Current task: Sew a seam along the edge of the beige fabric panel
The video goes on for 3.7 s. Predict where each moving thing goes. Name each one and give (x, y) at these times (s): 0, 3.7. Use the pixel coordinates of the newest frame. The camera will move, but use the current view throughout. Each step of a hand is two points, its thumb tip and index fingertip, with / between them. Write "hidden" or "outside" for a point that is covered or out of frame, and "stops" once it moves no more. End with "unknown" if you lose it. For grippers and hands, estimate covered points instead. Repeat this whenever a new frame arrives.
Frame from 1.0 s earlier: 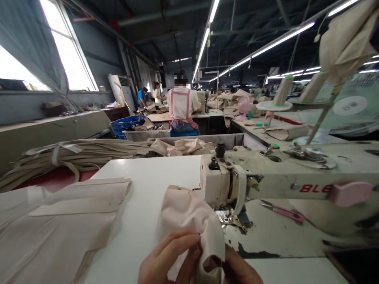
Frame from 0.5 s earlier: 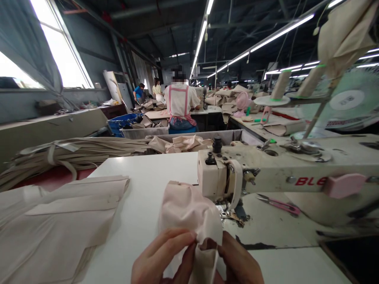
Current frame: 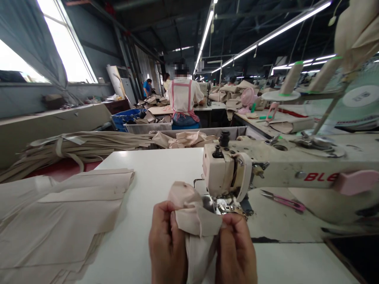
beige fabric piece: (194, 225) (186, 198)
right hand: (226, 221)/(220, 227) (231, 239)/(213, 220)

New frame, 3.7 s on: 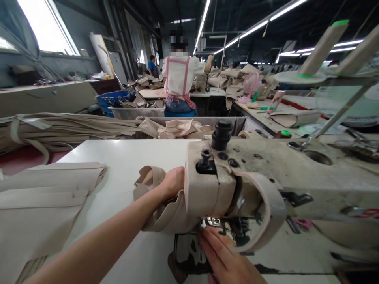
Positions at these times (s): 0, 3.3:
beige fabric panel: (30, 225) (102, 275)

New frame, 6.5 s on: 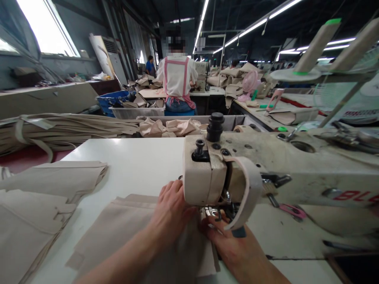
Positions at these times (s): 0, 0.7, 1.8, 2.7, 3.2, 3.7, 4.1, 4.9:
beige fabric panel: (145, 241) (141, 252) (142, 256) (142, 233) (145, 206) (162, 260) (157, 260) (155, 259)
right hand: (213, 233)/(197, 233) (206, 266)/(207, 233) outside (210, 263)/(196, 256) (211, 250)/(198, 222) (215, 271)/(199, 256) (208, 251)/(199, 236) (204, 246)/(199, 236)

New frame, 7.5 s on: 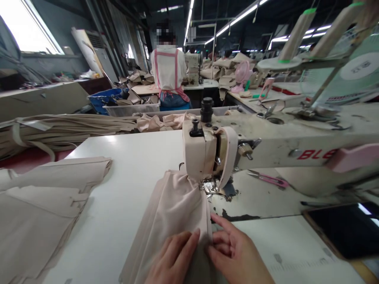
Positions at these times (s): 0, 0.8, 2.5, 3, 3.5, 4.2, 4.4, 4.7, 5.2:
beige fabric panel: (171, 229) (170, 238) (171, 221) (174, 194) (172, 180) (161, 213) (163, 214) (159, 212) (158, 210)
left hand: (192, 276)/(198, 234) outside/(208, 261) (199, 227)/(207, 210) (195, 232)/(197, 233) (189, 198)/(201, 203) (180, 213)/(183, 195) (182, 227)/(196, 214) (201, 199)/(210, 200) (206, 195)/(205, 200)
right hand: (204, 247)/(205, 214) outside unknown

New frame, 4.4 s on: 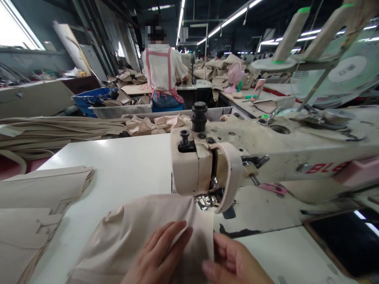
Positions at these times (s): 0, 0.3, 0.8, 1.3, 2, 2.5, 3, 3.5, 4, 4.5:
beige fabric panel: (151, 239) (146, 238) (145, 235) (145, 235) (144, 231) (144, 228) (142, 224) (145, 225) (142, 228) (142, 208)
left hand: (174, 253)/(191, 235) (196, 216)/(206, 217) (201, 210)/(201, 216) (201, 212)/(201, 217) (186, 204)/(188, 209) (187, 199)/(190, 206) (187, 192)/(189, 198) (194, 241)/(202, 243) (199, 238)/(200, 236) unknown
right hand: (199, 257)/(191, 234) (198, 239)/(193, 223) (201, 221)/(198, 223) (203, 221)/(198, 223) (209, 236)/(190, 216) (206, 233)/(192, 214) (205, 230)/(192, 215) (220, 256)/(203, 243) (212, 260)/(196, 243) (218, 232)/(197, 218)

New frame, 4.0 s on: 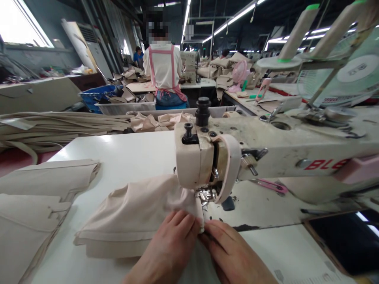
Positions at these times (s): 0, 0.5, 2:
beige fabric panel: (145, 217) (145, 199) (145, 198)
right hand: (211, 250)/(196, 234) (218, 225)/(198, 211) (223, 223)/(203, 206)

